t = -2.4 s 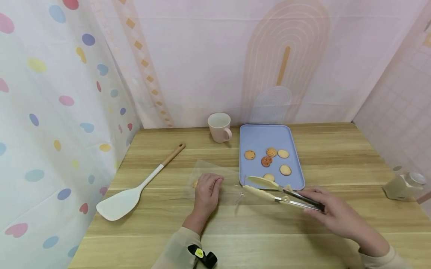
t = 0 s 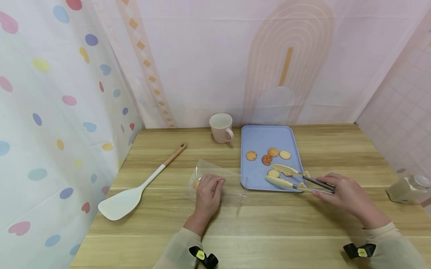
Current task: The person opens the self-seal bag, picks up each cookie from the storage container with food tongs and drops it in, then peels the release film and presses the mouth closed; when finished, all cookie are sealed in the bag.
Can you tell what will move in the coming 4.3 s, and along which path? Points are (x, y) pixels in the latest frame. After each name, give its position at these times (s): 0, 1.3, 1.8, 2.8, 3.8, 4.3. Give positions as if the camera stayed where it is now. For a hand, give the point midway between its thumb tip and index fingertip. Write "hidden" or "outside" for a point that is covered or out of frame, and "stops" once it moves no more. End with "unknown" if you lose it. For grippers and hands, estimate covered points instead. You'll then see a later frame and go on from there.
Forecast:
food tongs with cream tips: (300, 182) (296, 186) (270, 198) (249, 197) (244, 199) (242, 196)
pale round cookie: (273, 174) (265, 177) (239, 193) hidden hidden hidden
right hand: (302, 185) (300, 193) (274, 203) (251, 200) (248, 202) (246, 199)

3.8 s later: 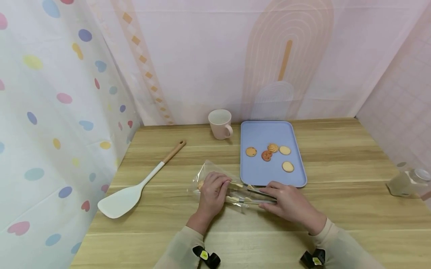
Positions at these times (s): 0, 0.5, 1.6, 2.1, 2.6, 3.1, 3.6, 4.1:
food tongs with cream tips: (244, 195) (242, 192) (236, 191) (238, 192) (244, 191) (238, 194) (259, 192) (296, 179)
right hand: (249, 198) (246, 195) (239, 193) (240, 194) (248, 194) (240, 196) (264, 196) (299, 185)

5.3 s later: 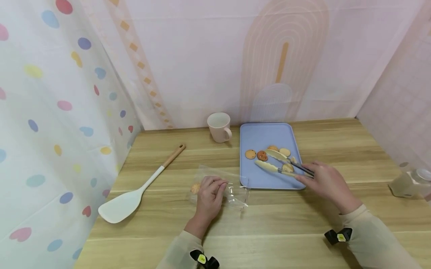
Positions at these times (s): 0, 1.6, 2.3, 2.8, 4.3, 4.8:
food tongs with cream tips: (286, 165) (290, 174) (289, 177) (289, 198) (233, 192) (242, 194)
reddish-brown cookie: (262, 155) (264, 166) (262, 168) (254, 186) hidden hidden
right hand: (288, 171) (293, 179) (292, 184) (296, 205) (234, 194) (246, 199)

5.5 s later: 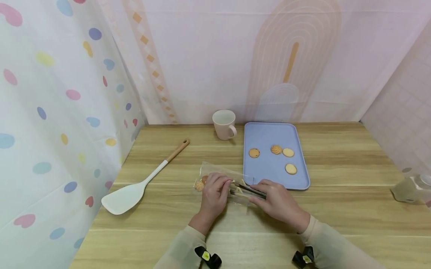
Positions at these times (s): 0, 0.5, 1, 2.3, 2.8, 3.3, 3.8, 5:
food tongs with cream tips: (237, 189) (243, 191) (237, 189) (283, 179) (281, 156) (283, 156) (280, 160) (283, 158)
right hand: (239, 192) (244, 194) (237, 191) (288, 184) (284, 160) (285, 160) (281, 163) (286, 162)

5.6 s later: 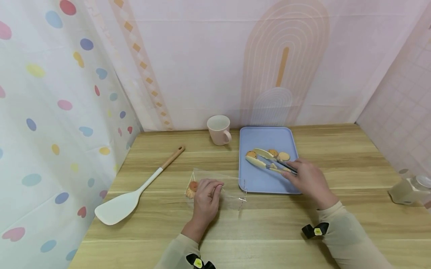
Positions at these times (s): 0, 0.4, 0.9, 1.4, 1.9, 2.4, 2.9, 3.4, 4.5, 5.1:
food tongs with cream tips: (273, 162) (273, 162) (275, 166) (283, 172) (283, 191) (266, 201) (247, 196) (231, 193) (240, 196) (245, 202)
golden speckled cookie: (251, 155) (251, 155) (253, 158) (257, 162) (248, 180) (234, 192) (221, 190) hidden hidden hidden
right hand: (273, 168) (273, 168) (276, 170) (287, 177) (290, 197) (272, 204) (251, 198) (232, 195) (239, 201) (248, 205)

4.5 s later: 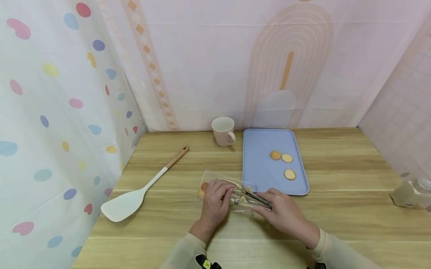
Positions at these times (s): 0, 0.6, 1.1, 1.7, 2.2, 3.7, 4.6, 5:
food tongs with cream tips: (244, 196) (249, 201) (242, 195) (246, 197) (240, 193) (254, 196) (308, 182) (307, 184)
right hand: (244, 200) (252, 205) (244, 199) (247, 202) (241, 197) (258, 200) (310, 188) (309, 190)

